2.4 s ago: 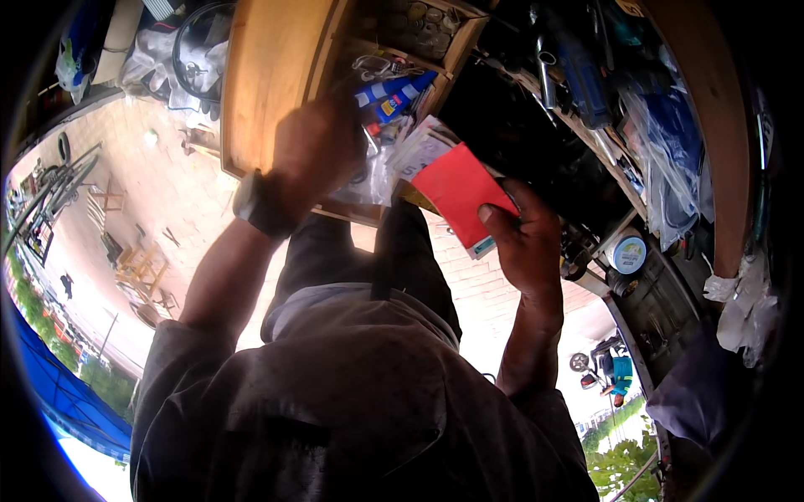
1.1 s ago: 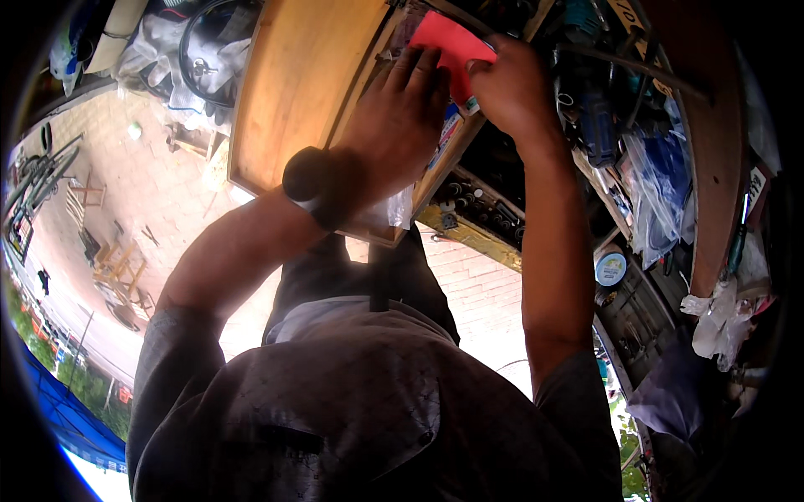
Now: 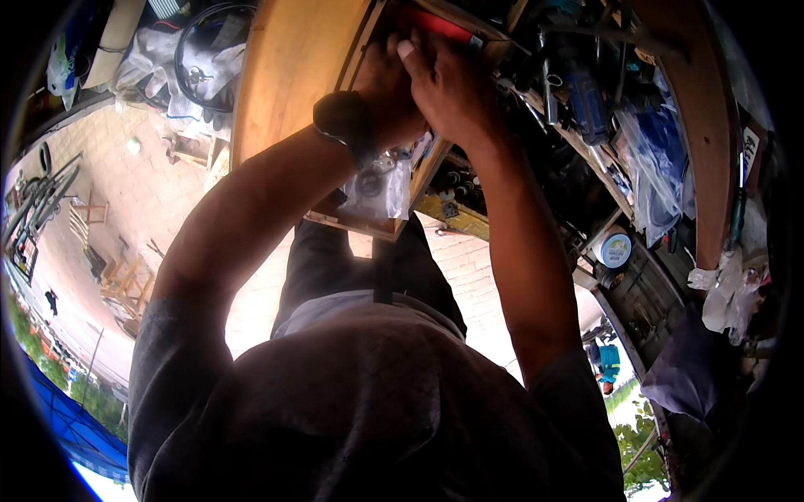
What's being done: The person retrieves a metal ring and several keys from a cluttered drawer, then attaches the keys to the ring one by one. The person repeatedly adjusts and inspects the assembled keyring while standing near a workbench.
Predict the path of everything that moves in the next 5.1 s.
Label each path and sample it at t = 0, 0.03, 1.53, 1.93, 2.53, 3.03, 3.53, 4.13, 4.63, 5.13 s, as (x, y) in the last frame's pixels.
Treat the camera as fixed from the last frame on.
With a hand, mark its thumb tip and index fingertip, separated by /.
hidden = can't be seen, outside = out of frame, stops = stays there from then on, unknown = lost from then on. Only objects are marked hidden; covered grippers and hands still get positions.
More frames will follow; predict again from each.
red booklet with papers: (433, 28) (434, 29) (436, 54) stops
clear plastic bag with dark rings: (377, 188) (377, 188) (377, 188) (371, 188) (370, 182) (371, 195) (363, 204) (372, 215) (424, 46) (437, 37)
left hand: (433, 98)/(435, 51) (435, 99)/(436, 54) (318, 228)/(320, 209) (337, 238)/(337, 219) (340, 241)/(339, 221) (345, 220)/(338, 204) (347, 226)/(345, 221) (322, 217)/(326, 204) (401, 95)/(400, 57) (423, 91)/(430, 46)
right hand: (398, 49)/(410, 42) (401, 45)/(413, 41) (404, 117)/(410, 99) (365, 148)/(374, 128) (370, 144)/(382, 125) (410, 171)/(417, 155) (392, 191)/(389, 161) (402, 185)/(397, 176) (482, 40)/(489, 17) (448, 91)/(441, 53)

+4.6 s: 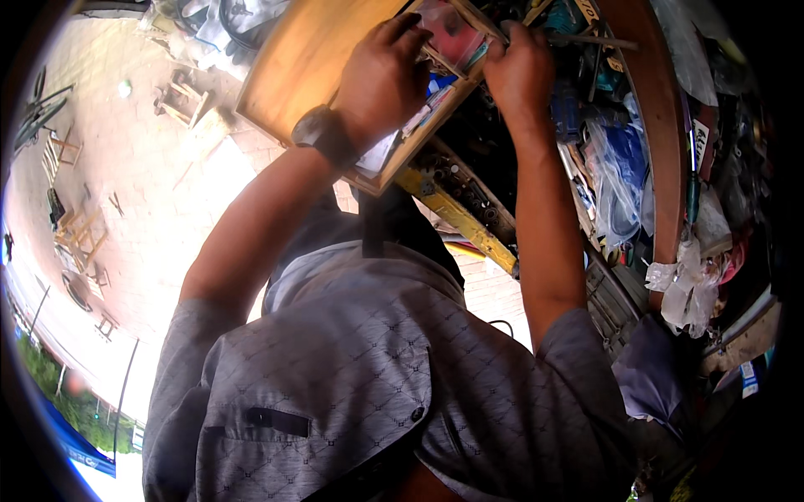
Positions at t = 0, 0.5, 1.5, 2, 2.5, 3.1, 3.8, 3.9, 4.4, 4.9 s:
folded white paper slip: (374, 153) (374, 153) (374, 153) (374, 153) (374, 153) (374, 153) (374, 147) (374, 141) (371, 178) (374, 180)
left hand: (422, 59)/(431, 30) (432, 70)/(447, 37) (426, 67)/(442, 42) (342, 190)/(344, 168) (341, 187)/(341, 166) (340, 187)/(342, 167) (341, 186)/(342, 166) (341, 186)/(341, 165) (349, 190)/(353, 175) (346, 193)/(354, 177)
right hand: (491, 40)/(500, 24) (452, 76)/(454, 44) (451, 94)/(457, 66) (408, 160)/(406, 146) (386, 129)/(382, 119) (382, 110)/(390, 103) (394, 128)/(398, 128) (401, 132)/(403, 130) (394, 161)/(390, 153) (384, 127)/(368, 115)

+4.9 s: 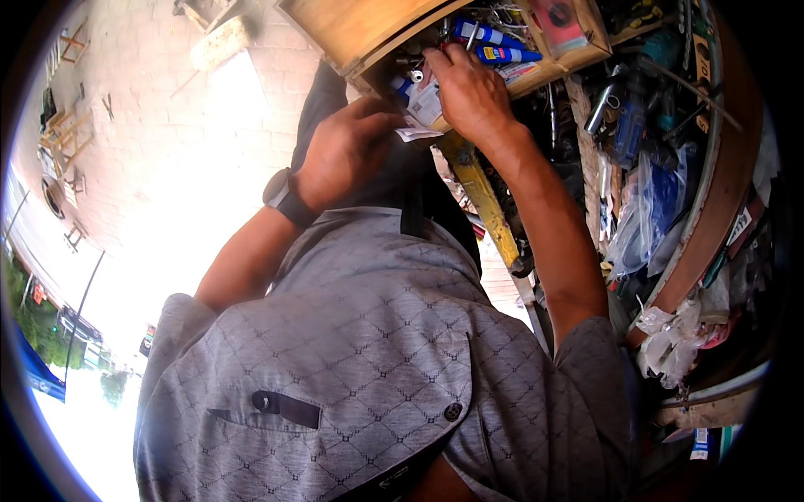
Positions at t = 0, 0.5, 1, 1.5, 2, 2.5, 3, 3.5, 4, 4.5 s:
folded white paper slip: (418, 131) (419, 131) (441, 141) (432, 132) (420, 134) (422, 145) (421, 139) (401, 162) (412, 160) (414, 162)
clear packet with yellow label: hidden (442, 113) (441, 117) (437, 116) (408, 100) (402, 99) (397, 95) hidden hidden hidden
small pink packet: hidden hidden hidden hidden hidden (427, 134) (408, 62) stops
left hand: (385, 136)/(401, 121) (383, 137)/(399, 121) (407, 142)/(426, 125) (401, 132)/(423, 112) (394, 134)/(401, 87) (408, 136)/(419, 122) (396, 133)/(413, 119) (385, 145)/(407, 135) stops
right hand: (447, 77)/(432, 58) (458, 85)/(454, 80) (471, 99)/(471, 92) (462, 90)/(457, 80) (453, 107)/(450, 100) (445, 138)/(441, 121) (456, 107)/(452, 88) (399, 146)/(410, 116) (431, 105)/(426, 80) (428, 109)/(430, 90)

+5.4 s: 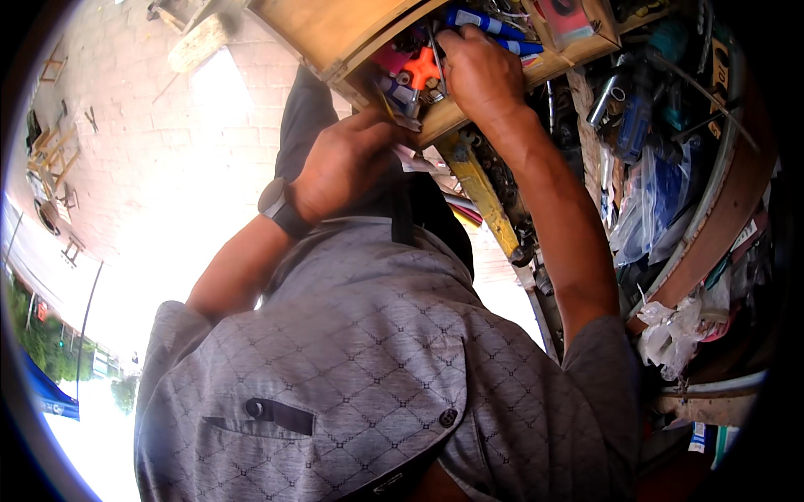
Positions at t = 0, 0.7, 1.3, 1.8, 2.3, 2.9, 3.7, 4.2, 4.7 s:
metal key ring: hidden hidden hidden (484, 44) (500, 51) (500, 70) (474, 113) (480, 119) (415, 157)
folded white paper slip: (412, 158) (415, 159) (416, 158) (416, 157) (444, 92) (448, 44) stops
left hand: (385, 154)/(401, 140) (385, 153)/(400, 140) (386, 155)/(403, 138) (386, 155)/(403, 138) (421, 107)/(417, 96) (441, 72)/(436, 37) (420, 147)/(421, 122) (416, 164)/(426, 127) (406, 162)/(402, 152)
right hand: (451, 56)/(445, 43) (458, 57)/(460, 43) (451, 59)/(451, 43) (485, 45)/(492, 38) (506, 51)/(508, 33) (507, 76)/(507, 65) (480, 119)/(479, 109) (487, 126)/(487, 115) (429, 157)/(424, 147)

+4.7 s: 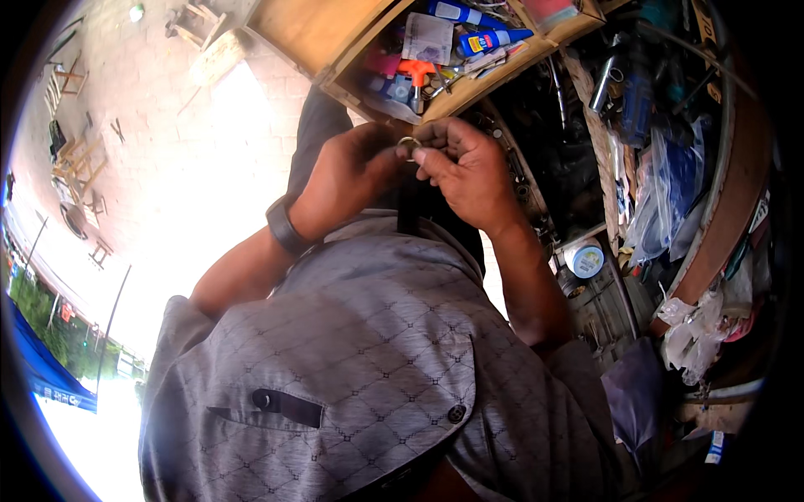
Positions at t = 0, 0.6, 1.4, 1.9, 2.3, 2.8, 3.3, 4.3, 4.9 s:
metal key ring: (408, 149) (373, 151) (360, 134) (361, 133) (362, 135) (364, 137) (316, 101) (265, 41) (288, 154)
clear packet with yellow label: hidden hidden (456, 58) (399, 83) (426, 59) (381, 90) (386, 96) (399, 87) hidden
left hand: (399, 155)/(397, 146) (368, 150)/(369, 151) (357, 131)/(360, 137) (355, 134)/(357, 137) (358, 135)/(360, 139) (359, 136)/(361, 141) (308, 106)/(317, 103) (248, 53)/(265, 41) (291, 161)/(295, 150)
right hand: (420, 148)/(416, 140) (411, 111)/(406, 105) (467, 72)/(465, 63) (427, 92)/(425, 79) (441, 84)/(444, 70) (411, 112)/(402, 101) (415, 137)/(394, 104) (384, 138)/(373, 93) (446, 138)/(444, 110)

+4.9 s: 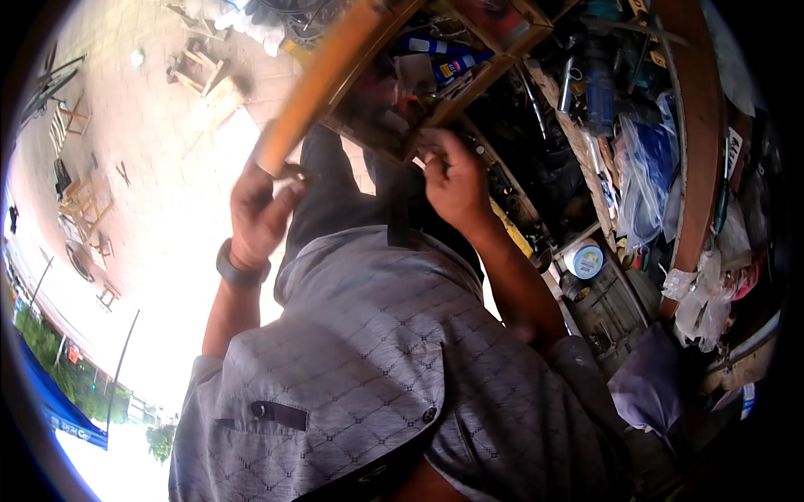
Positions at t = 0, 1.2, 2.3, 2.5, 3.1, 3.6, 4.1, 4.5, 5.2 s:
wooden box with hinged lid: (408, 69) (439, 62) hidden hidden hidden hidden hidden hidden hidden
metal key ring: (297, 178) (362, 60) hidden hidden hidden hidden (140, 113) (134, 150) (122, 256)
small keys: hidden hidden hidden hidden outside outside outside outside (116, 287)
left hand: (299, 184)/(302, 175) (358, 58)/(368, 59) unknown
right hand: (430, 156)/(426, 132) (447, 112)/(447, 84) unknown

